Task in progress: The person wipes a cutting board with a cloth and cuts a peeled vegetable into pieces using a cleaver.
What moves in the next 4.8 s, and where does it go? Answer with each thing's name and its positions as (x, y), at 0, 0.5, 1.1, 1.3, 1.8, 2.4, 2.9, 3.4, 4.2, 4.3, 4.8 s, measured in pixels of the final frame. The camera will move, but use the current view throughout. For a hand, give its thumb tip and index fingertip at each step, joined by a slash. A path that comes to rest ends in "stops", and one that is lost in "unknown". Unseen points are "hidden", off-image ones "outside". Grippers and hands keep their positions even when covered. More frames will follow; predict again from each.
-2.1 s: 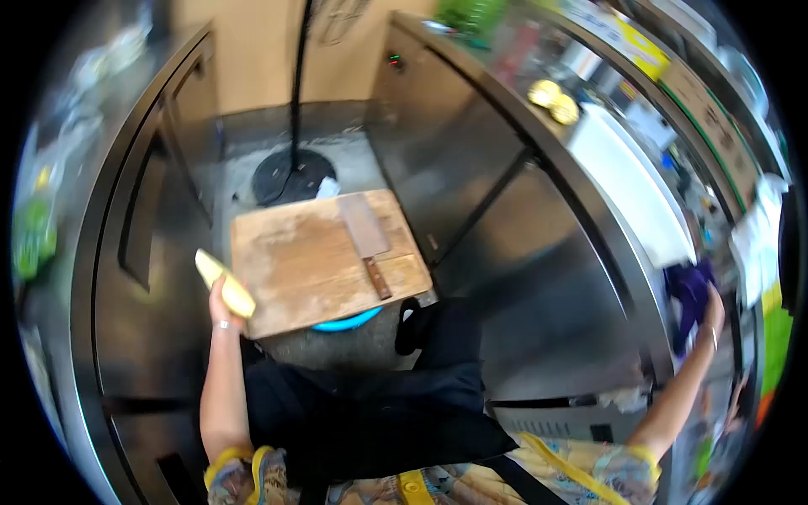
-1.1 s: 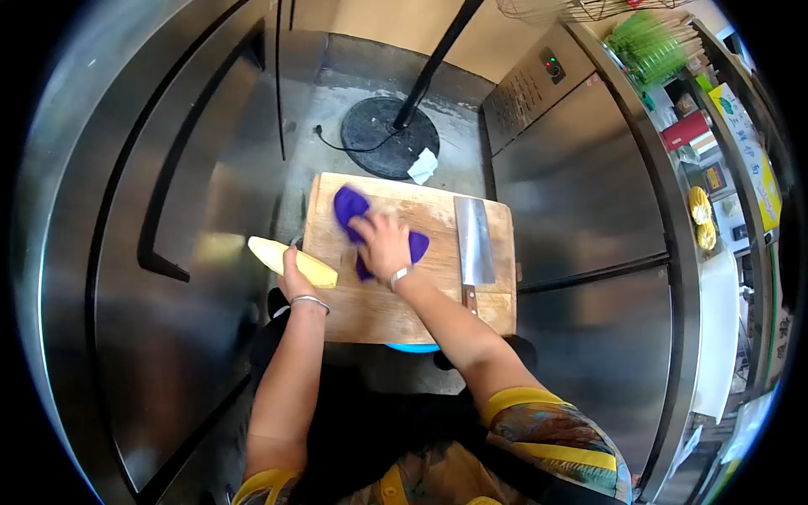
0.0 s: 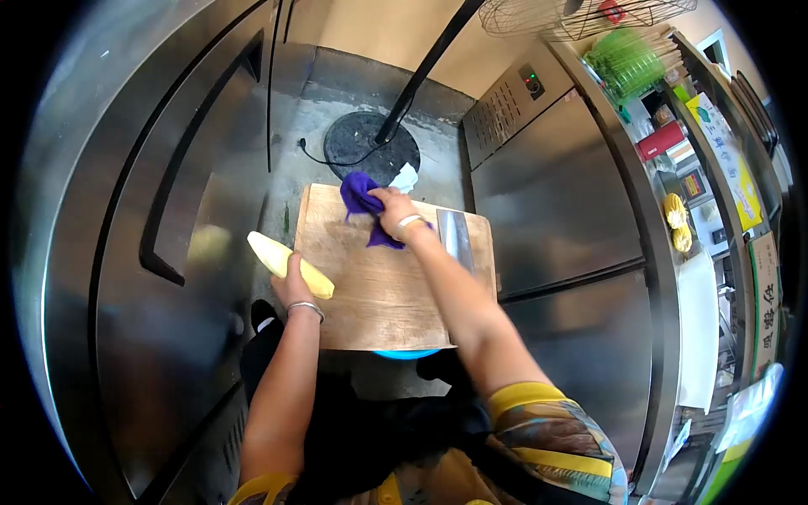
purple cloth: (371, 206) (447, 308) (424, 313) (469, 223) (445, 371) (457, 313) (480, 310) stops
cleaver with wooden handle: (456, 245) (454, 256) (408, 258) (407, 268) (407, 268) (407, 268) (415, 273) (462, 314) (470, 294) (473, 290) (435, 273)
peeled pale yellow vegetable: (290, 265) (291, 263) (349, 267) (391, 286) (388, 292) (376, 375) (379, 352) (373, 278) (379, 277) (384, 276) (370, 247)
left hand: (293, 250)/(289, 253) (295, 250)/(294, 253) (344, 257)/(362, 259) (394, 283)/(406, 284) (391, 293)/(406, 298) (365, 382)/(400, 360) (377, 355)/(397, 341) (373, 297)/(363, 265) (360, 296)/(356, 267) (367, 294)/(368, 264) (379, 273)/(364, 251)
right hand: (384, 212)/(370, 196) (456, 321)/(457, 302) (440, 314)/(440, 292) (482, 233)/(478, 215) (454, 377)/(454, 356) (464, 321)/(468, 302) (394, 334)/(410, 311) (445, 335)/(460, 308) (458, 331)/(458, 329) (462, 325)/(462, 316) (413, 315)/(415, 293)

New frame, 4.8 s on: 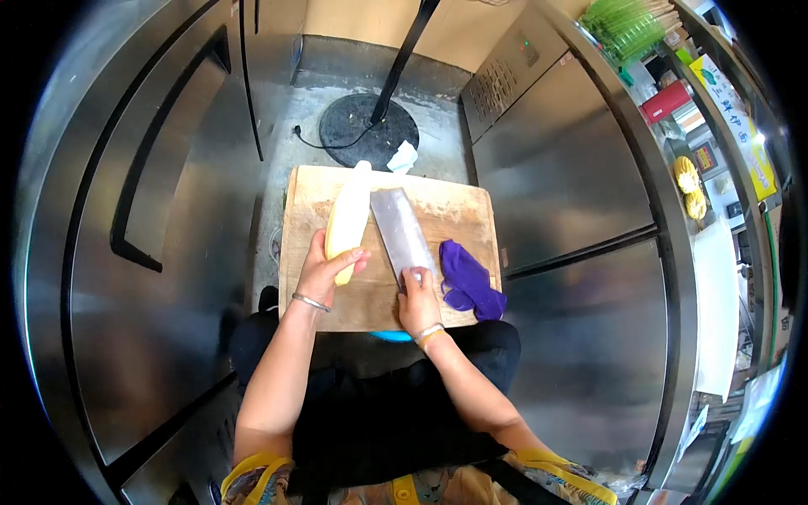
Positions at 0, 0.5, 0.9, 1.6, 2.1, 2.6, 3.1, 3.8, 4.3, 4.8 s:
purple cloth: (470, 280) (459, 271) (483, 252) (461, 261) (473, 271) stops
cleaver with wooden handle: (404, 242) (382, 269) (382, 269) (382, 269) (394, 263) (350, 337) (358, 274) (424, 261) (444, 259) (441, 228)
peeled pale yellow vegetable: (348, 222) (385, 238) (416, 263) (352, 227) (361, 235) (372, 253) (382, 252) (393, 252) (399, 253) (414, 254)
left hand: (358, 249)/(345, 227) (393, 271)/(380, 232) (405, 310)/(398, 255) (360, 261)/(333, 224) (356, 266)/(341, 232) (363, 277)/(349, 237) (364, 271)/(358, 243) (376, 272)/(370, 243) (371, 241)/(366, 208) (384, 220)/(384, 220)
right hand: (405, 293)/(406, 269) (460, 255)/(469, 246) (490, 243)/(499, 223) (443, 279)/(448, 256) (429, 287)/(437, 269) (421, 304)/(429, 304) (409, 289)/(416, 289) (421, 285)/(429, 286) (427, 283)/(429, 277) (421, 291)/(424, 283)

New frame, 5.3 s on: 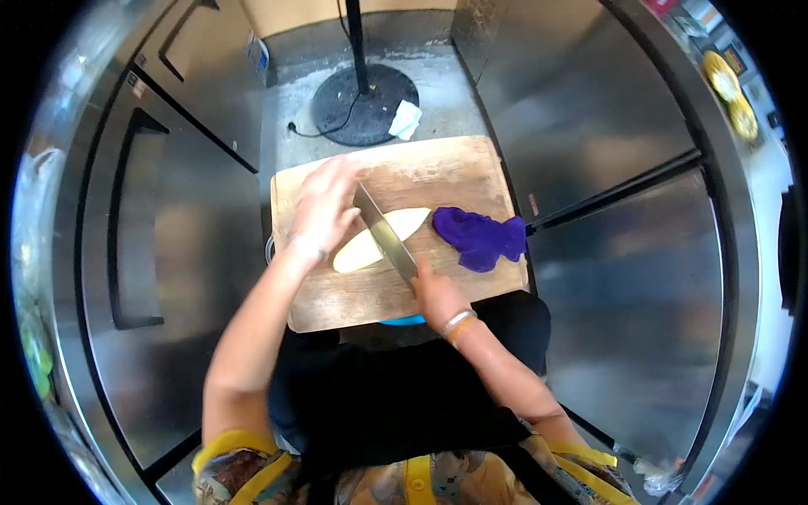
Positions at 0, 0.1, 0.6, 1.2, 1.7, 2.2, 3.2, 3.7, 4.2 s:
purple cloth: (480, 237) (480, 237) (480, 237) (473, 309) (150, 131) (41, 206) stops
cleaver with wooden handle: (386, 239) (410, 250) (575, 303) (586, 306) (561, 327) (530, 280) (532, 267) (540, 275) (500, 322)
wooden cutting board: (396, 234) (396, 234) (396, 234) (396, 234) (396, 234) (392, 227) (396, 222) (410, 250) (410, 258)
pale yellow vegetable half: hidden hidden (362, 269) (362, 269) (362, 269) (362, 269) (362, 269) (362, 269) (372, 293)
left hand: (355, 205)/(363, 177) (315, 227)/(312, 210) (468, 336)/(467, 318) (490, 339)/(492, 315) unknown
right hand: (415, 282)/(421, 271) (441, 292)/(443, 275) (557, 325)/(546, 312) (563, 329)/(559, 316) (551, 332)/(550, 318) (523, 289)/(516, 277) (518, 272)/(515, 267) (527, 277)/(529, 271) (507, 325)/(497, 323)

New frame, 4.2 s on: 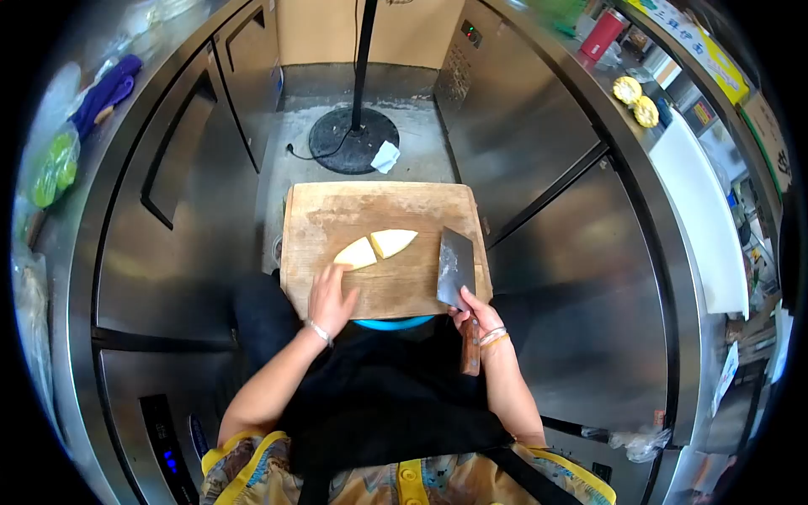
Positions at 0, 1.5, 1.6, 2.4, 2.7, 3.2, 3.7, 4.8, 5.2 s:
cleaver with wooden handle: (457, 274) (441, 264) (442, 262) (451, 273) (427, 255) (416, 246) (412, 246) (409, 237) (404, 242)
pale yellow vegetable half: (355, 255) (345, 219) stops
left hand: (356, 291)/(347, 267) (391, 246)/(384, 240) (382, 244)/(378, 242) (384, 291)/(385, 287) (389, 270)/(384, 246) (403, 268)/(392, 245) (401, 268)/(393, 244) (399, 200)/(400, 202) (395, 204)/(396, 203)
right hand: (464, 289)/(455, 292) (441, 295)/(444, 290) (443, 295)/(445, 290) (452, 309)/(457, 302) (433, 292)/(441, 286) (427, 281)/(434, 274) (424, 283)/(433, 273) (427, 276)/(429, 266) (416, 282)/(420, 270)

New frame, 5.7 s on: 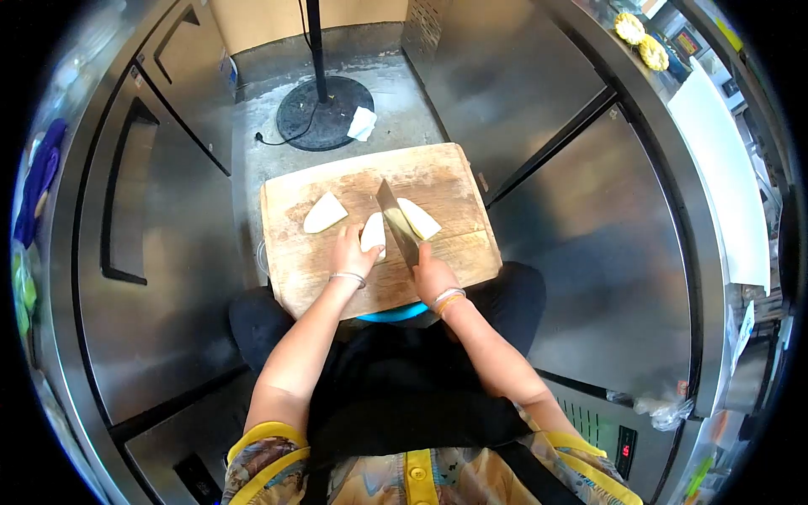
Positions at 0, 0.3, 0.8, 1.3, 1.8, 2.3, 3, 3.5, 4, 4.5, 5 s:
cleaver with wooden handle: (399, 229) (415, 250) (431, 258) (424, 254) (409, 250) (403, 245) (393, 244) (392, 241) (391, 240) (391, 242) (384, 230)
peeled pale yellow vegetable: (374, 235) (378, 241) (379, 239) (382, 234) (386, 242) (382, 250) (375, 242) (371, 235) stops
left hand: (380, 246)/(361, 226) (383, 251)/(374, 235) (377, 255)/(366, 234) (384, 242)/(381, 241) (388, 246)/(366, 227) (384, 255)/(368, 231) (387, 257)/(363, 232) (387, 259)/(364, 232) (387, 259)/(363, 230) (369, 253)/(357, 237) (373, 250)/(359, 237)
right hand: (418, 270)/(425, 251) (429, 286)/(440, 270) (441, 296)/(451, 286) (434, 294)/(444, 284) (428, 289)/(437, 278) (428, 288)/(436, 276) (422, 288)/(430, 272) (423, 285)/(428, 267) (423, 283)/(427, 261) (415, 286)/(424, 265) (418, 276)/(416, 257)

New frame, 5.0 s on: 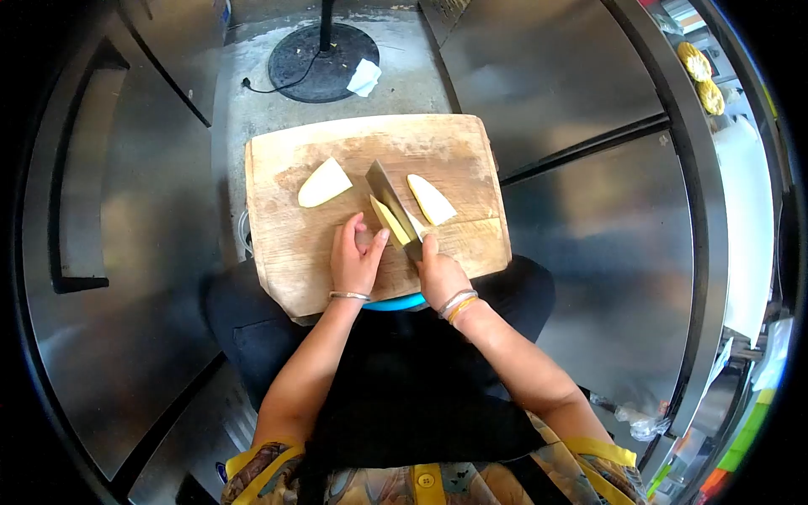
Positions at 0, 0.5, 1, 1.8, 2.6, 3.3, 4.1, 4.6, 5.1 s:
cleaver with wooden handle: (395, 211) (471, 223) (515, 247) (400, 257) (395, 254) (396, 252) (391, 247) (386, 245) (371, 240)
peeled pale yellow vegetable: (389, 221) (405, 222) stops
pale yellow vegetable wedge: (431, 199) (431, 199) (440, 205) (373, 246) (373, 252) stops
left hand: (382, 234)/(363, 216) (407, 223)/(382, 200) (433, 212)/(445, 193) (378, 242)/(365, 223) (369, 243)/(357, 227) stops
right hand: (430, 268)/(430, 246) (471, 264)/(481, 247) (510, 289)/(517, 278) (420, 301)/(430, 288) (425, 308)/(435, 295) (431, 306)/(441, 293) (430, 300)/(438, 283) (438, 296)/(432, 277) (417, 283)/(414, 269)

